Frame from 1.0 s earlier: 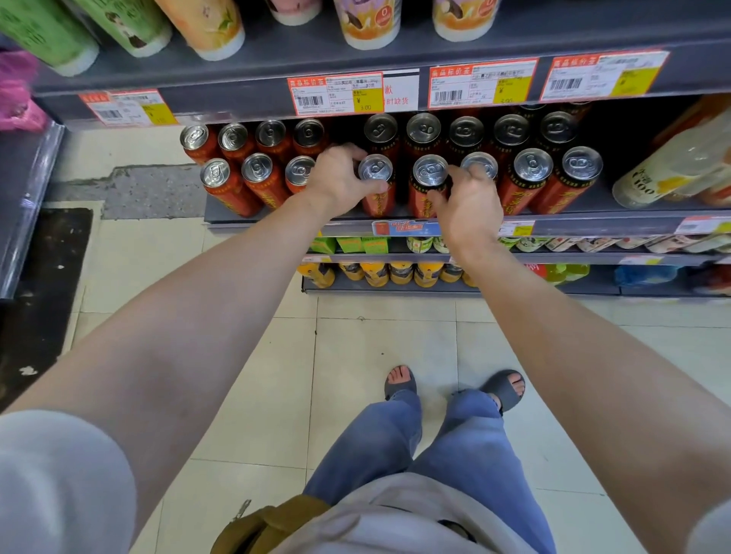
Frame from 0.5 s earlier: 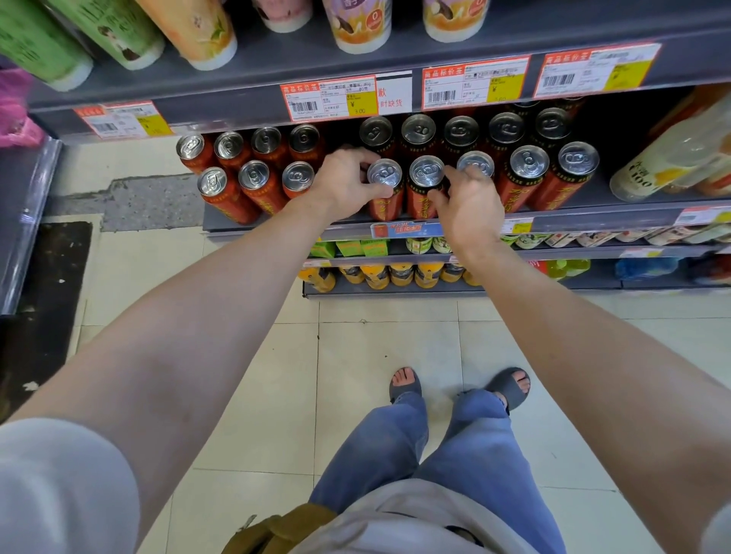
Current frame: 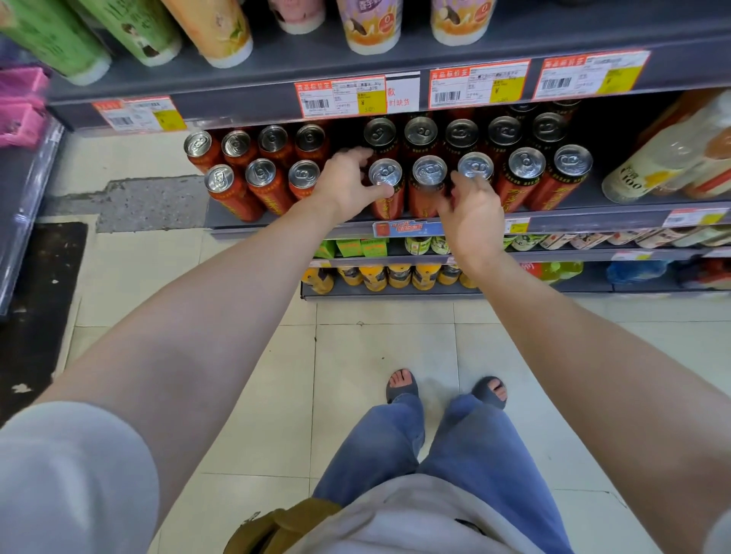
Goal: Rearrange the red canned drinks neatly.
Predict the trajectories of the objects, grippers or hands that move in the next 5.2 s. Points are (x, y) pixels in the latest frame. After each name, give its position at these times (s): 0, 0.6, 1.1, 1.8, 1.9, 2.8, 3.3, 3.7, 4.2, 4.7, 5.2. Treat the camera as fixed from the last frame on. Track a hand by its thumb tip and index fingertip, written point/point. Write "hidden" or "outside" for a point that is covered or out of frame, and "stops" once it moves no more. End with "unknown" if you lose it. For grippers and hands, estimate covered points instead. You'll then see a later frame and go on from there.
red drink can: (233, 192) (233, 192) (233, 192) (230, 192) (230, 194) (219, 189) (213, 186) (213, 186) (213, 186) (221, 190) (228, 194)
red drink can: (268, 186) (268, 186) (268, 186) (268, 186) (268, 186) (275, 188) (281, 191) stops
red drink can: (306, 182) (306, 182) (306, 182) (308, 189) stops
left hand: (392, 190)/(369, 153) (249, 248)/(230, 225) (207, 223)/(194, 203) (237, 207)/(217, 174) (234, 208)/(216, 175) (267, 191)/(265, 159) (276, 195)/(273, 169) (276, 199)/(266, 171) (278, 204)/(273, 164) (271, 204)/(255, 153) (242, 211)/(219, 176)
right hand: (443, 194)/(452, 184) (351, 233)/(356, 213) (306, 216)/(335, 189) (299, 206)/(324, 176) (301, 207)/(324, 178) (305, 209)/(327, 179) (311, 210)/(331, 178) (313, 211)/(336, 179) (319, 216)/(337, 187) (322, 212)/(338, 191) (304, 210)/(329, 176)

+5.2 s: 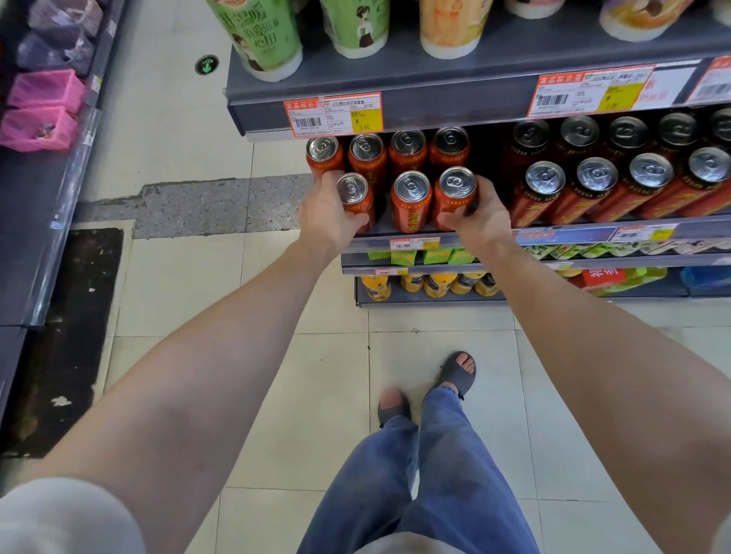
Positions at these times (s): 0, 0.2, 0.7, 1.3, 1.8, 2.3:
red drink can: (355, 201) (365, 204) (367, 206) (371, 204) (370, 202) (371, 209)
left hand: (368, 219)/(343, 182) (378, 223)/(351, 184) (362, 225)/(355, 173) (373, 215)/(365, 173) (376, 220)/(357, 167) (376, 212)/(354, 173)
right hand: (440, 218)/(464, 180) (440, 219)/(463, 180) (444, 221)/(466, 181) (444, 220)/(466, 188) (444, 219)/(466, 190) (476, 215)/(498, 188)

